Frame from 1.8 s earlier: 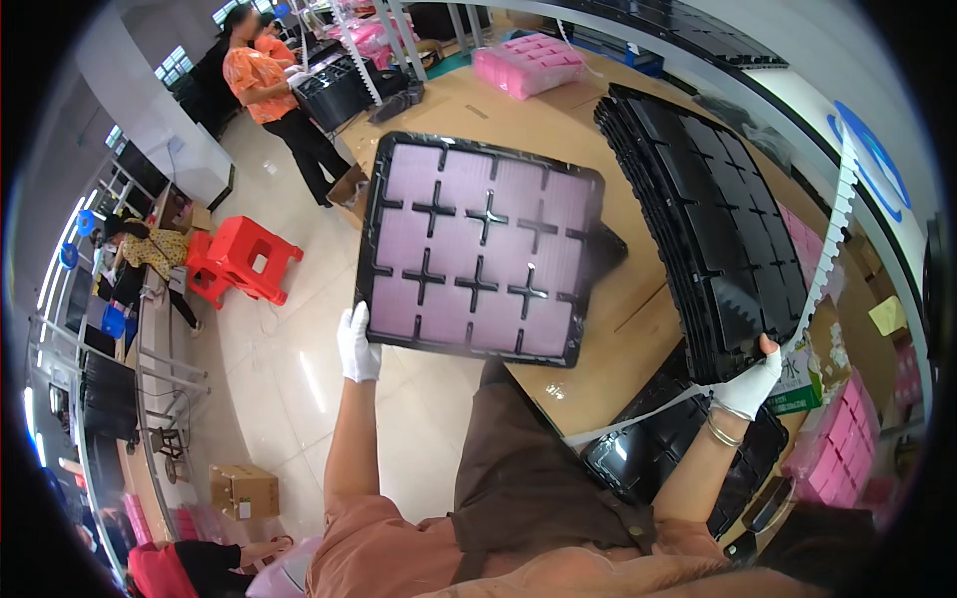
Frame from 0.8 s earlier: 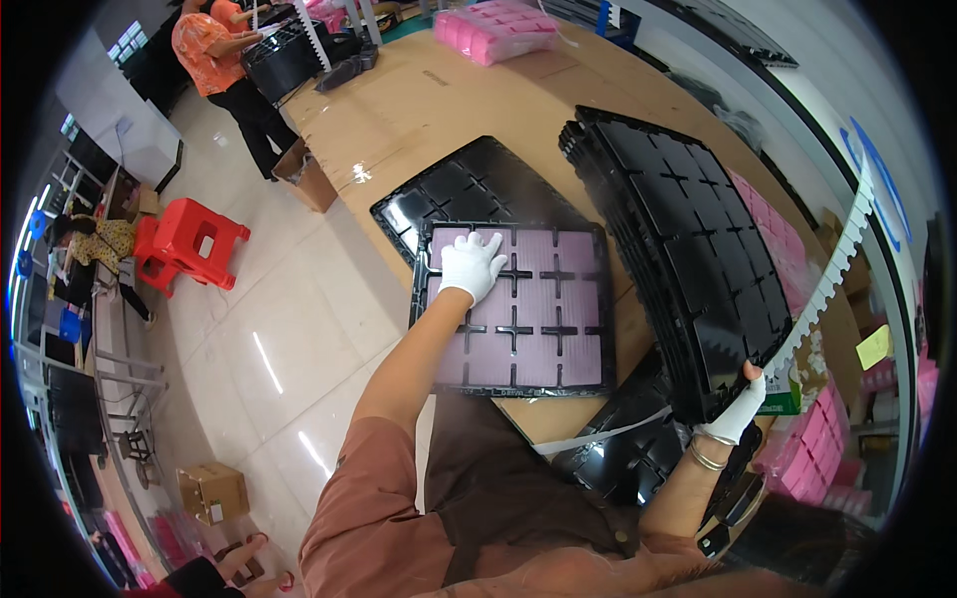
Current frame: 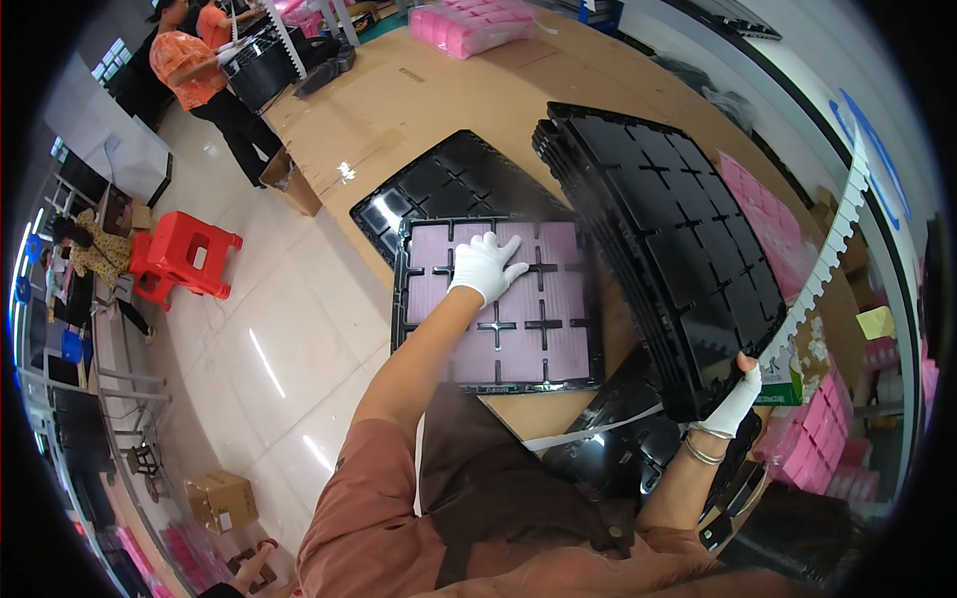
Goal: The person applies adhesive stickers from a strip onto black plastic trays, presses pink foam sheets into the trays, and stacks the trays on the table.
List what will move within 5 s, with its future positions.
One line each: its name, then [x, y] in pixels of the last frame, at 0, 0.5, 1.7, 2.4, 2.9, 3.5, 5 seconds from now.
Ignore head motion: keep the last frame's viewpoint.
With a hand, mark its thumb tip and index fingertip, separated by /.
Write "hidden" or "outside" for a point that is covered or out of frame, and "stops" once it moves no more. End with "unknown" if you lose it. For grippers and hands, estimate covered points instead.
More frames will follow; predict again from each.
black tray lined with pink foam: [498, 303] [498, 303] [498, 303] [498, 303] [498, 303] [505, 278] [486, 283]
stack of black plastic trays: [667, 251] [665, 255] [653, 283] [640, 283] [639, 280] [649, 268] [676, 261]
left hand: [526, 268]/[516, 239] [532, 260]/[522, 229] [511, 388]/[518, 367] [476, 393]/[479, 365] [475, 383]/[485, 362] [443, 344]/[415, 326] [555, 241]/[562, 222]
right hand: [743, 356]/[728, 334] [737, 356]/[726, 330] [726, 373]/[717, 344] [715, 365]/[706, 340] [716, 364]/[704, 344] [731, 357]/[718, 334] [740, 358]/[730, 333]

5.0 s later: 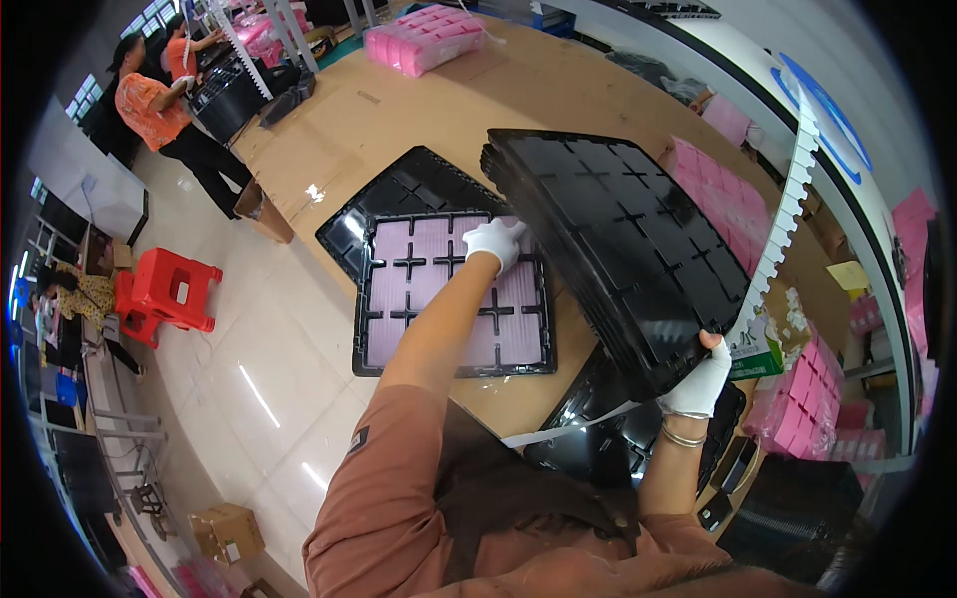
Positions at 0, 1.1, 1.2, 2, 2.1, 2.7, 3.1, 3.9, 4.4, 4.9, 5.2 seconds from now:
black tray lined with pink foam: [453, 292] [339, 176] [315, 161] [414, 229] [410, 233] hidden hidden hidden hidden hidden hidden
stack of black plastic trays: [624, 247] [613, 232] [615, 232] [585, 231] [563, 217] [422, 220] [417, 229] stops
white sticker strip: [783, 224] [783, 224] [783, 224] [783, 224] [783, 224] [783, 224] [783, 224] [783, 224] [783, 224] [783, 224] [685, 200]
left hand: [515, 244]/[521, 225] [267, 289]/[263, 290] [284, 286]/[278, 288] [424, 332]/[416, 331] [423, 335]/[414, 334] [436, 336]/[423, 333] [431, 329]/[396, 309] [426, 348]/[411, 333] [478, 438]/[532, 426] [607, 460]/[616, 437] [603, 280]/[585, 256]
right hand: [704, 334]/[692, 311] [703, 347]/[690, 324] [697, 345]/[687, 318] [662, 311]/[655, 297] [646, 299]/[637, 280] [474, 268]/[469, 254] [469, 279]/[464, 273] [490, 451]/[479, 453] [478, 519]/[478, 509] [518, 504]/[514, 496] [700, 371]/[697, 358]

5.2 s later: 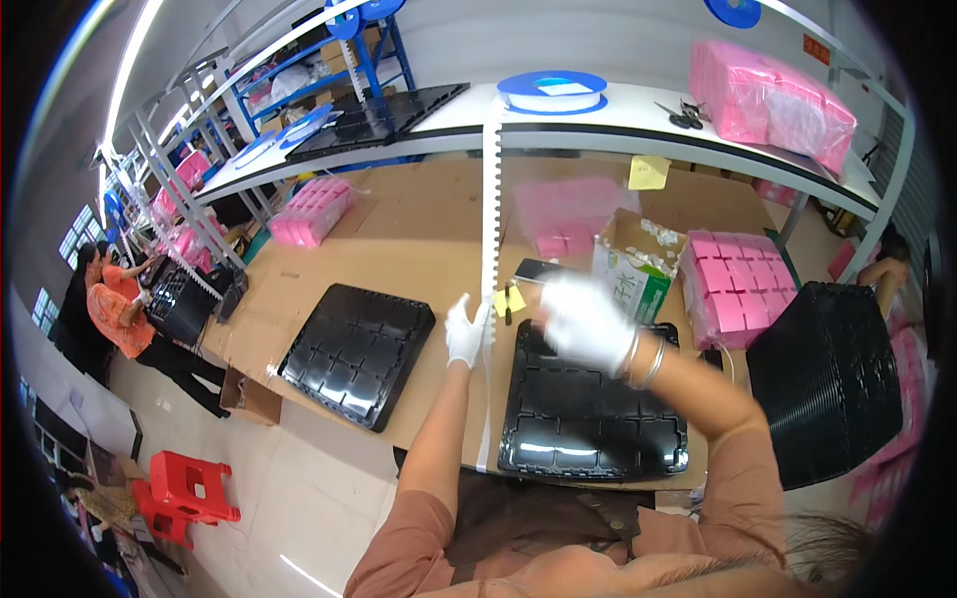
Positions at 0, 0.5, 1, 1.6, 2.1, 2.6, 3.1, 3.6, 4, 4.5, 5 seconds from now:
white sticker strip: [490, 224] [466, 227] [387, 276] [495, 227] [489, 238] [493, 244] [487, 247] [491, 245] [481, 251] [461, 295] [463, 292]
small white sticker: hidden hidden hidden hidden hidden hidden hidden hidden [537, 395] [530, 448] [526, 449]
left hand: [490, 312]/[472, 304] [424, 410]/[429, 418] [289, 491]/[287, 485] [475, 371]/[490, 361] [501, 373]/[514, 367] [472, 388]/[478, 384] [477, 397]/[485, 395] [488, 402]/[496, 398] [434, 405]/[439, 397] [439, 418]/[448, 415] [477, 416]/[484, 414]
right hand: [548, 314]/[544, 309] [551, 99]/[543, 91] [573, 102]/[562, 90] [541, 375]/[534, 372] [529, 398]/[529, 394] [553, 335]/[554, 335] [509, 382]/[514, 374] [514, 422]/[516, 420] [539, 401]/[543, 396] [538, 445]/[538, 445] [504, 424]/[506, 420]

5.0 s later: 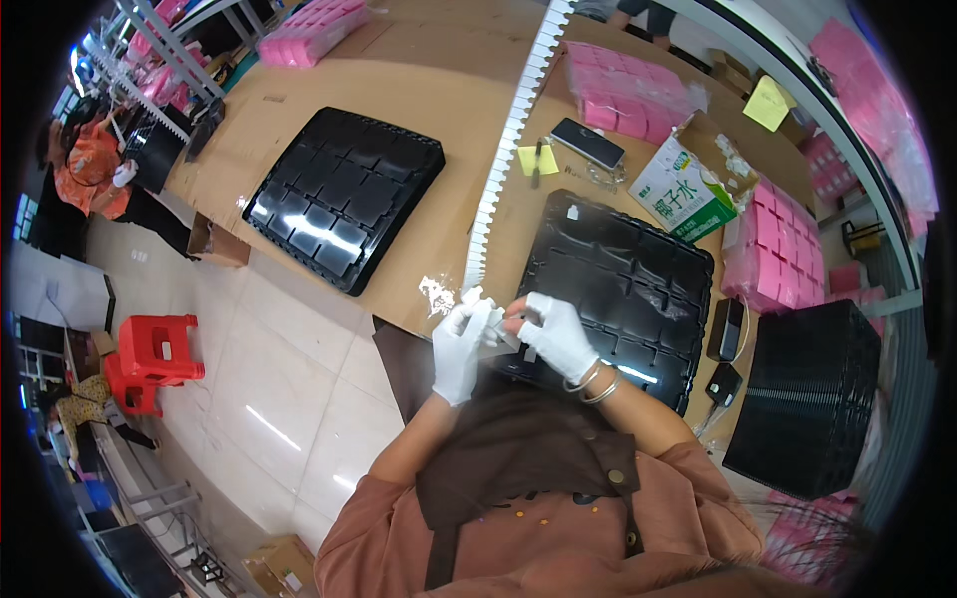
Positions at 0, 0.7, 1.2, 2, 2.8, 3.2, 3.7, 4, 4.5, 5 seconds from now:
white sticker strip: [505, 149] [593, 94] [628, 116] [608, 150] [634, 168] [628, 142] [588, 110] [597, 110] [557, 121] [499, 122]
small white sticker: hidden [711, 258] [694, 270] [695, 269] [695, 269] [695, 269] [692, 272] [694, 271] hidden hidden
left hand: [483, 309]/[490, 306] [460, 288]/[471, 275] [502, 291]/[509, 291] [502, 283]/[511, 287] [487, 297]/[499, 298] [487, 294]/[499, 296] [481, 297]/[490, 296] [477, 295]/[487, 295] [480, 299]/[488, 299] [471, 311]/[482, 312]
right hand: [513, 324]/[515, 318] [708, 261]/[710, 261] [692, 266]/[704, 252] [641, 332]/[644, 328] [674, 401]/[677, 402] [701, 294]/[699, 292] [696, 274]/[696, 270] [699, 268]/[698, 270] [633, 236]/[627, 235] [580, 221]/[576, 217]

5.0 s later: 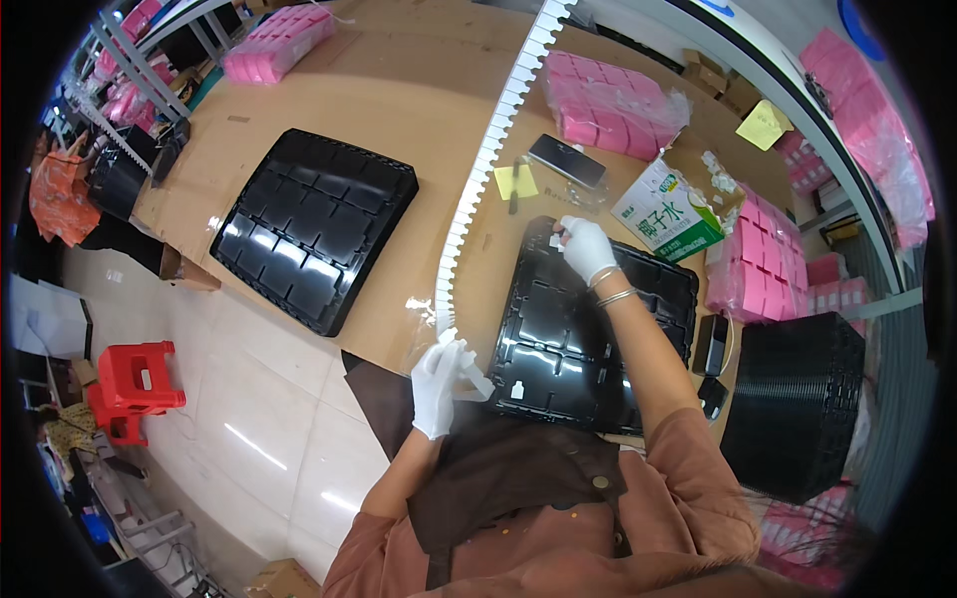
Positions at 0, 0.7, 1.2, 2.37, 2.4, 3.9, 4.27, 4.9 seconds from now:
white sticker strip: [483, 164] [481, 166] [470, 197] [541, 147] stops
pink foam sheet: hidden hidden hidden hidden hidden [761, 248] [612, 334] [576, 328]
left hand: [453, 347]/[465, 345] [450, 344]/[461, 344] [438, 343]/[447, 341] [420, 379]/[410, 356] [422, 376]/[412, 353] [510, 347]/[520, 334] [551, 332]/[557, 325] [517, 328]/[526, 324]
right hand: [561, 242]/[557, 237] [560, 238]/[562, 237] [546, 343]/[544, 345] [704, 216]/[701, 214] [718, 199]/[713, 196] [783, 260]/[779, 249] [571, 390]/[573, 382] [636, 340]/[624, 346]

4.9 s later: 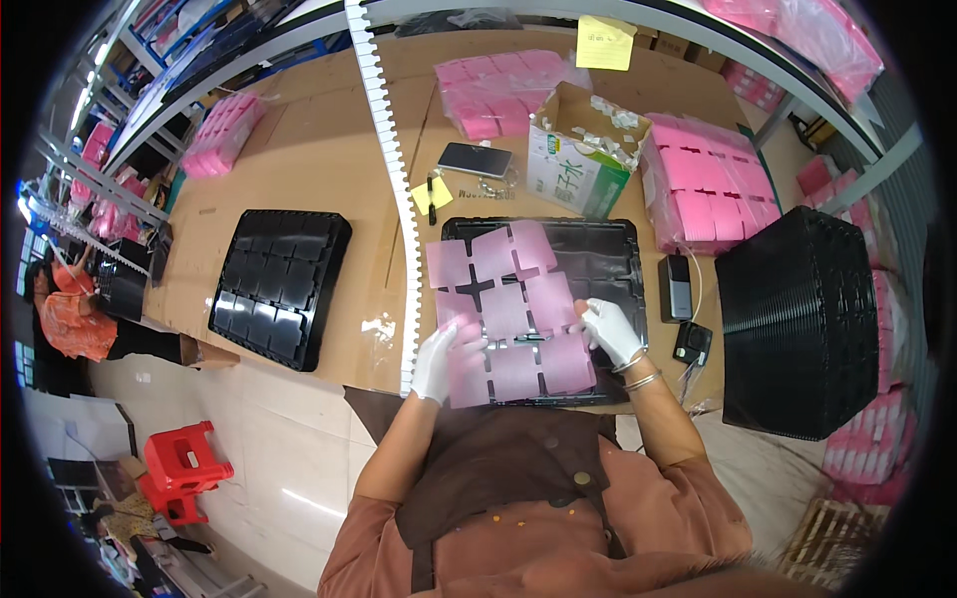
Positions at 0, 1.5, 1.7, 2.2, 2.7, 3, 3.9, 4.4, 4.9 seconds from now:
pink foam sheet: [508, 311] [484, 293] [485, 304] [543, 292] [560, 256] [548, 286] [543, 304] stops
left hand: [451, 326]/[465, 320] [435, 306]/[439, 302] [441, 309]/[443, 299] [465, 305]/[472, 302] [460, 249]/[473, 244] [463, 289]/[472, 289] [486, 339]/[463, 302] [495, 271]/[478, 237] [482, 267]/[470, 242]
right hand: [575, 305]/[572, 314] [569, 277]/[538, 282] [521, 276]/[508, 273] [633, 308]/[634, 282] [663, 244]/[646, 225] [634, 294]/[624, 287] [626, 312]/[648, 287] [575, 271]/[606, 236] [588, 275]/[615, 239]

